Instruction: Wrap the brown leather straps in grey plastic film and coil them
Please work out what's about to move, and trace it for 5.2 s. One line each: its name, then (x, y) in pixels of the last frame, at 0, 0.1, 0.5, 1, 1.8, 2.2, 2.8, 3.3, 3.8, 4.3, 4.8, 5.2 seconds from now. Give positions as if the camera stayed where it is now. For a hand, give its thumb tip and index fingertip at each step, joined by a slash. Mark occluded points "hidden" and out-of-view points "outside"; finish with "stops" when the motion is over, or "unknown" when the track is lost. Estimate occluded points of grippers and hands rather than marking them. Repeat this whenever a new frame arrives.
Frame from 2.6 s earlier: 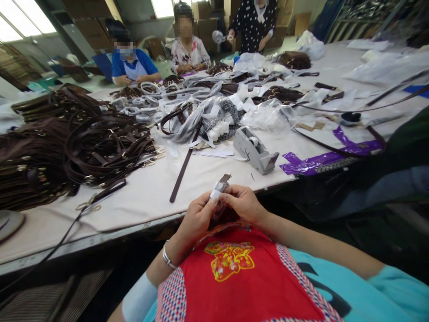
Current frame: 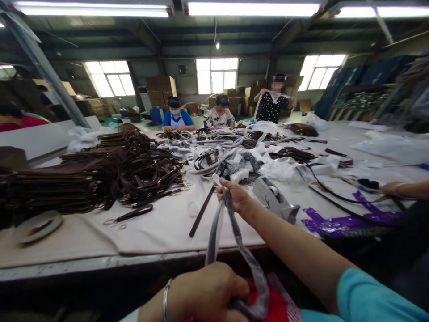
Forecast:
brown strap in grey film: (231, 224) (239, 230) (302, 274) (278, 279) (293, 252) (305, 284) (262, 261) (256, 266) (254, 255) (252, 259) (255, 262) (259, 271)
left hand: outside (242, 319)/(231, 309) unknown
right hand: (218, 181)/(216, 186) (230, 179)/(229, 183) outside outside (354, 237)/(348, 240) (427, 307)/outside (292, 259)/(290, 263) (258, 264)/(263, 276) (264, 258)/(265, 267) (261, 271)/(266, 274) (270, 264)/(270, 268) (271, 270)/(269, 272)

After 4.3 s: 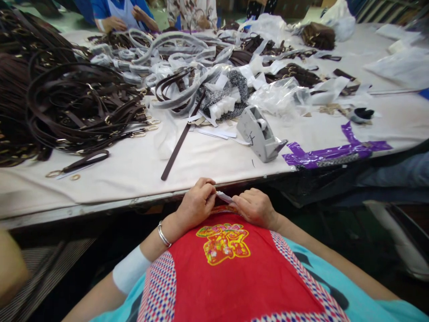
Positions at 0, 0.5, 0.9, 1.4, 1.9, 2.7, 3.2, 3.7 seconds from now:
brown strap in grey film: (225, 197) (227, 198) (229, 205) (231, 207) (238, 210) (235, 202) (226, 188) (218, 182)
left hand: (213, 196)/(217, 196) (212, 200)/(213, 201) (214, 208)/(222, 208) (204, 201)/(208, 204) (236, 217)/(232, 219) (230, 211)/(222, 218) (217, 192)/(219, 204) (202, 155)/(207, 150)
right hand: (232, 206)/(237, 205) (241, 199)/(241, 201) (241, 203)/(239, 204) (244, 207)/(244, 211) (242, 208)/(242, 212) (238, 188)/(238, 192) (242, 197)/(235, 187) (230, 211)/(228, 218)

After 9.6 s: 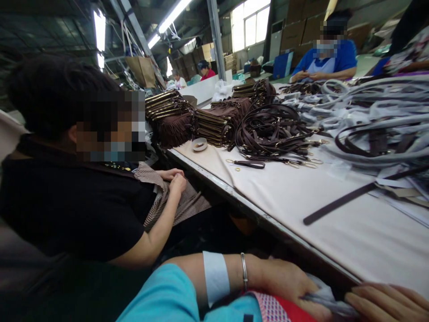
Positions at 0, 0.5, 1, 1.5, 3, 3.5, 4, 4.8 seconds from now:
brown strap in grey film: (328, 300) (340, 272) (342, 287) (360, 317) hidden hidden (415, 256) outside
left hand: outside/(307, 311) (320, 256)/(350, 309) (339, 266)/(339, 280) outside unknown

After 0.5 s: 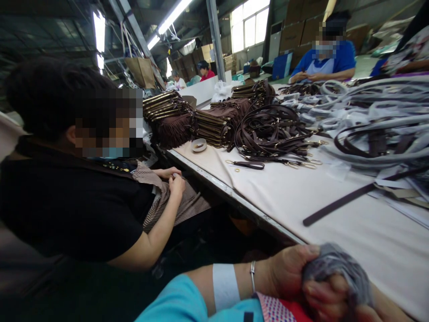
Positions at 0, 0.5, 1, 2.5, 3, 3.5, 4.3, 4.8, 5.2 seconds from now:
brown strap in grey film: (339, 273) (341, 288) (360, 318) hidden hidden (414, 257) outside outside outside
left hand: (319, 257)/(349, 311) (337, 267)/(337, 281) outside unknown

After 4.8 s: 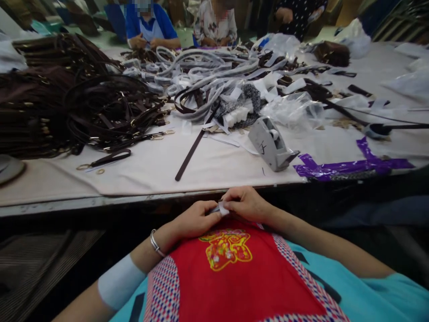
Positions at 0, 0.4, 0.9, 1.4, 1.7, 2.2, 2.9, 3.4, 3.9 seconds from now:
brown strap in grey film: (220, 208) (220, 218) (218, 216) (227, 192) (230, 192) (232, 192) (223, 172) stops
small white paper strip: (223, 209) (222, 217) (220, 216) (223, 195) (226, 195) (227, 195) (225, 178) stops
left hand: (226, 213)/(224, 219) (229, 222)/(223, 230) (225, 216)/(218, 226) (223, 198)/(220, 206) (228, 198)/(227, 203) (232, 198)/(233, 198) (226, 186)/(227, 185) stops
right hand: (224, 205)/(222, 208) (224, 215)/(222, 216) (224, 217)/(228, 217) (248, 189)/(243, 188) (292, 141)/(289, 148) (300, 152)/(297, 155) (228, 181)/(231, 190) (223, 178)/(232, 187) (226, 186)/(228, 189)

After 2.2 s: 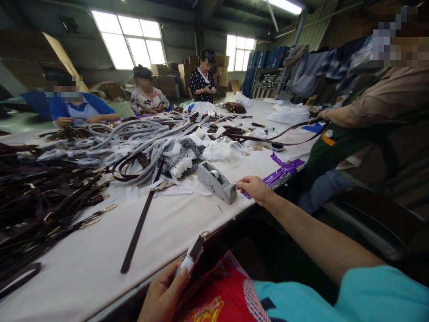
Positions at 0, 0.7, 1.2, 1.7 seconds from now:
brown strap in grey film: (192, 257) (173, 240) stops
small white paper strip: (187, 264) (177, 247) (180, 246) (181, 246)
left hand: (191, 267)/(196, 262) (181, 254)/(183, 253) (179, 255)/(180, 253) (182, 255)/(183, 250)
right hand: (236, 185)/(236, 187) (178, 251)/(186, 257) (176, 246)/(190, 250) (181, 254)/(187, 254)

